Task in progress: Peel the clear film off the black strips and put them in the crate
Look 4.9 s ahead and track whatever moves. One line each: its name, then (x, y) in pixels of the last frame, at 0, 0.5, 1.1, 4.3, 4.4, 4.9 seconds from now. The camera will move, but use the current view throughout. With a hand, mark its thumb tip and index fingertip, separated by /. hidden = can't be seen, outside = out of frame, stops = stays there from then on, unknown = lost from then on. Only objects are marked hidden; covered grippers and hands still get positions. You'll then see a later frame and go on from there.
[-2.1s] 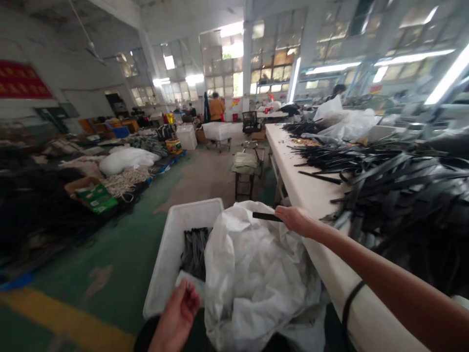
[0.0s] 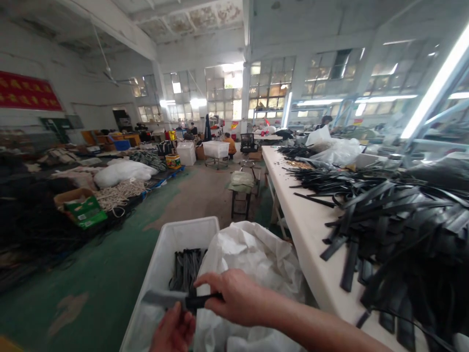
black strip: (196, 301) (201, 298) (202, 289) hidden hidden hidden
clear film sleeve: hidden (177, 299) (178, 290) hidden hidden hidden
bundle of black strips: hidden hidden hidden (206, 308) (205, 297) (195, 321)
right hand: (213, 303)/(198, 285) (211, 297)/(198, 281) (216, 289)/(204, 274) (211, 314)/(213, 306) (210, 314)/(209, 295) outside

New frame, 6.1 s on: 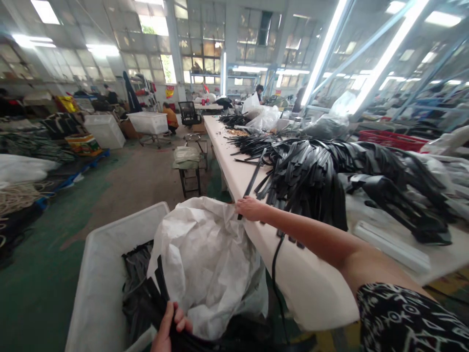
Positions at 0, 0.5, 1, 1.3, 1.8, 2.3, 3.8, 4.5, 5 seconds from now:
bundle of black strips: (176, 334) (171, 309) (164, 344) (167, 344) (166, 336) (179, 309) (224, 275) (202, 295) (180, 292)
black strip: (250, 186) (230, 231) hidden hidden hidden hidden hidden hidden hidden
black strip: hidden hidden hidden hidden hidden hidden (208, 254) (179, 290) (152, 300)
left hand: (176, 300)/(177, 306) (168, 292)/(182, 292) outside/(187, 341) outside (171, 310)/(176, 318) (189, 299)/(188, 289) outside/(161, 333) (175, 318)/(173, 324) outside
right hand: (241, 211)/(238, 213) (174, 289)/(156, 326) (161, 221)/(147, 228) (166, 195)/(159, 195) (198, 249)/(192, 257) (181, 312)/(172, 318) (213, 265)/(214, 279) (189, 297)/(189, 305) (163, 309)/(166, 309)

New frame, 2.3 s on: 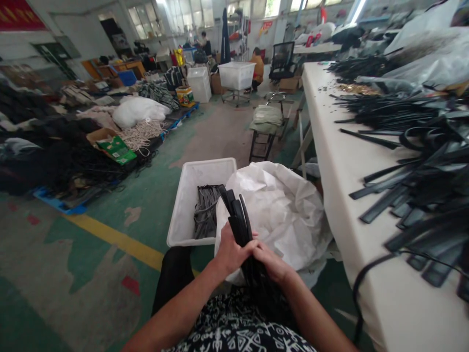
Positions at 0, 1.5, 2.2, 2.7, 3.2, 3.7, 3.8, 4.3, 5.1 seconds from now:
bundle of black strips: (245, 242) (289, 243) (266, 246) (252, 232) (257, 237) (237, 246) (236, 246) (239, 250) (232, 253)
clear film sleeve: hidden hidden hidden (239, 277) (134, 197) (197, 230) (197, 230) (188, 220) (190, 215)
black strip: hidden (277, 218) (247, 230) (230, 224) (237, 229) (220, 249) (219, 249) (218, 250) (217, 252)
left hand: (255, 241)/(255, 233) (230, 254)/(240, 249) (242, 246)/(239, 249) (233, 264)/(233, 273) (164, 201)/(164, 206) (203, 232)/(203, 236) (204, 234)/(203, 237) (202, 230)/(201, 233) (208, 229)/(207, 231)
right hand: (250, 246)/(239, 245) (281, 229)/(277, 240) (256, 240)/(252, 244) (238, 235)/(238, 236) (242, 242)/(246, 243) (232, 261)/(235, 262) (232, 260)/(234, 262) (233, 263)/(237, 267) (229, 258)/(234, 263)

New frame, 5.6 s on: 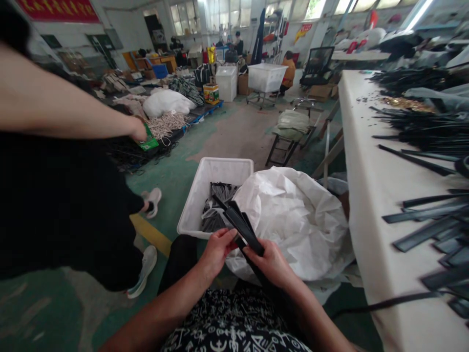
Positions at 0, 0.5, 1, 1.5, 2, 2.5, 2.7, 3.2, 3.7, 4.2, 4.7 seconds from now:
bundle of black strips: (252, 242) (251, 236) (245, 235) (248, 235) (249, 260) (245, 251) (245, 239) (268, 224) (298, 233) (295, 236) (278, 232)
clear film sleeve: (214, 213) (216, 213) (215, 222) (221, 214) (219, 235) (217, 229) (223, 216) (227, 222) (231, 186) hidden hidden
black strip: (242, 245) (234, 234) (234, 241) (236, 234) (236, 261) (232, 249) (236, 244) (234, 227) (238, 199) hidden hidden
left hand: (233, 228)/(232, 228) (222, 218)/(222, 220) (226, 227)/(224, 230) (230, 221)/(228, 223) (224, 241)/(223, 243) (225, 237)/(224, 240) (231, 239)/(229, 241) (236, 219)/(234, 222) (243, 196)/(239, 198) (265, 240)/(260, 239) (261, 254)/(262, 255)
right hand: (247, 251)/(249, 257) (247, 247)/(250, 255) (243, 248)/(245, 254) (241, 243)/(245, 250) (246, 271)/(253, 280) (241, 260)/(246, 271) (241, 252)/(243, 261) (259, 235)/(259, 242) (285, 232)/(283, 233) (282, 235)/(280, 235) (266, 238)/(262, 234)

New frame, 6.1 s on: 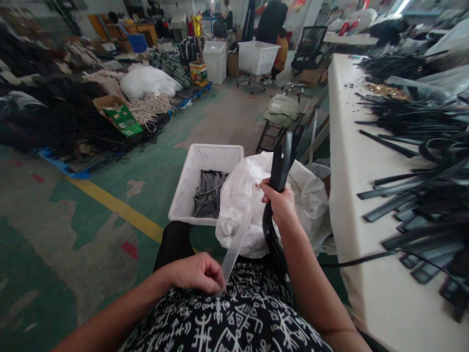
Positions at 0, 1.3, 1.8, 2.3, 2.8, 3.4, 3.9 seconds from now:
bundle of black strips: (277, 186) (230, 221) (229, 223) (226, 227) (227, 221) (229, 217) (233, 223)
clear film sleeve: (236, 244) (197, 184) (197, 185) (198, 187) (199, 185) (191, 189) (200, 202)
left hand: (216, 291)/(223, 291) (201, 204)/(202, 204) (202, 204)/(202, 205) (203, 205)/(203, 205) (210, 214)/(210, 215) (210, 215)/(207, 217) (207, 212)/(204, 214)
right hand: (262, 184)/(264, 182) (225, 231)/(229, 233) (224, 235)/(227, 235) (224, 239)/(226, 239) (223, 234)/(226, 235) (227, 227)/(229, 231) (229, 229)/(230, 233)

